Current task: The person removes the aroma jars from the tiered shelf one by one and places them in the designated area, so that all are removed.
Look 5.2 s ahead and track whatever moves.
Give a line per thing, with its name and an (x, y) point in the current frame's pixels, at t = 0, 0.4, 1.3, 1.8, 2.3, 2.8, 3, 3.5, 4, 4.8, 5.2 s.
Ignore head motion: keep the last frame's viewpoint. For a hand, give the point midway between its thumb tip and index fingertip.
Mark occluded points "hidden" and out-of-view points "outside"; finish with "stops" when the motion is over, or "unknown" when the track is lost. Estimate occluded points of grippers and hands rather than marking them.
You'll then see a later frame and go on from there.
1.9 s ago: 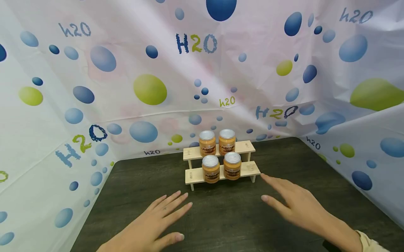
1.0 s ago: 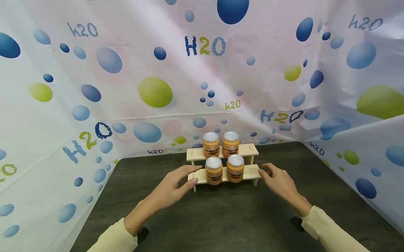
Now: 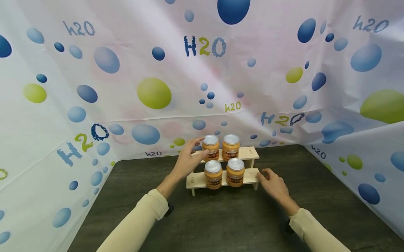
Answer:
orange aroma jar with silver lid: (211, 147) (210, 146) (210, 146) (211, 146) (211, 146) (212, 143) (212, 143) (213, 142) (212, 140) (209, 140) (207, 139)
left hand: (206, 144) (211, 141) (214, 143) (213, 143) (214, 143) (215, 141) (215, 140) (215, 139) (214, 138) (211, 137) (209, 135)

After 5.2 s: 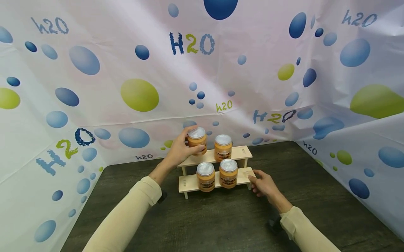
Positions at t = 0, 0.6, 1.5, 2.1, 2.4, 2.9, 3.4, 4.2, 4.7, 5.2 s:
orange aroma jar with silver lid: (198, 141) (192, 138) (178, 137) (165, 140) (162, 142) (159, 148) (158, 153) (161, 161) (162, 166) (163, 168)
left hand: (200, 136) (195, 134) (179, 132) (167, 134) (163, 137) (161, 142) (159, 147) (162, 156) (164, 161) (164, 162)

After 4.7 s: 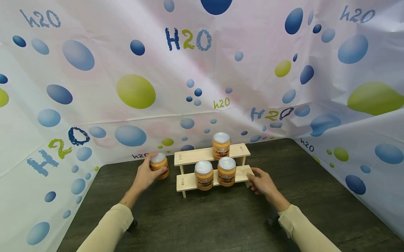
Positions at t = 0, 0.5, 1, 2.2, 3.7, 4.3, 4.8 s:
left hand: (161, 160) (161, 161) (164, 164) (162, 165) (203, 138) (218, 141) (221, 141)

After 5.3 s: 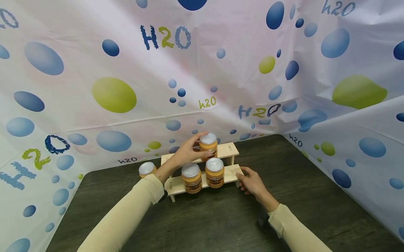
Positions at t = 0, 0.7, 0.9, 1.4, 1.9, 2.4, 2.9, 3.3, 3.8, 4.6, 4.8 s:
orange aroma jar with silver lid: (208, 146) (208, 146) (209, 146) (209, 147) (210, 147) (206, 144) (202, 141) (198, 140) (193, 141) (182, 141) (180, 142)
left hand: (209, 143) (211, 143) (211, 142) (212, 143) (213, 143) (209, 139) (206, 136) (201, 135) (196, 135) (184, 135) (182, 136)

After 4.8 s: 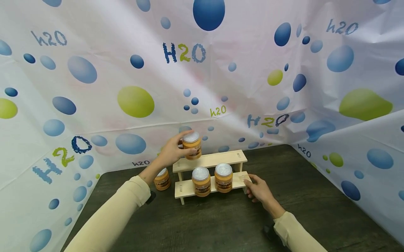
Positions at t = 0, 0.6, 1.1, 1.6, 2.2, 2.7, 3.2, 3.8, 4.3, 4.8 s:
orange aroma jar with silver lid: (193, 146) (186, 145) (178, 146) (171, 147) (165, 147) (161, 148) (153, 151) (143, 155) (138, 159) (136, 162)
left hand: (194, 140) (188, 140) (180, 141) (174, 142) (166, 141) (162, 142) (154, 144) (142, 148) (137, 152) (135, 155)

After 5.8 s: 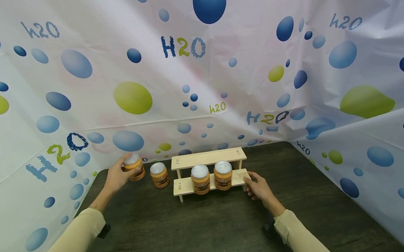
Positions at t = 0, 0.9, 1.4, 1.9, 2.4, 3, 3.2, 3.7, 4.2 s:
orange aroma jar with silver lid: (134, 167) (136, 173) (136, 173) (137, 174) (137, 176) (137, 176) (136, 177) (131, 178) (131, 178)
left hand: (133, 161) (136, 167) (137, 168) (137, 169) (137, 170) (136, 171) (133, 171) (122, 159) (162, 160)

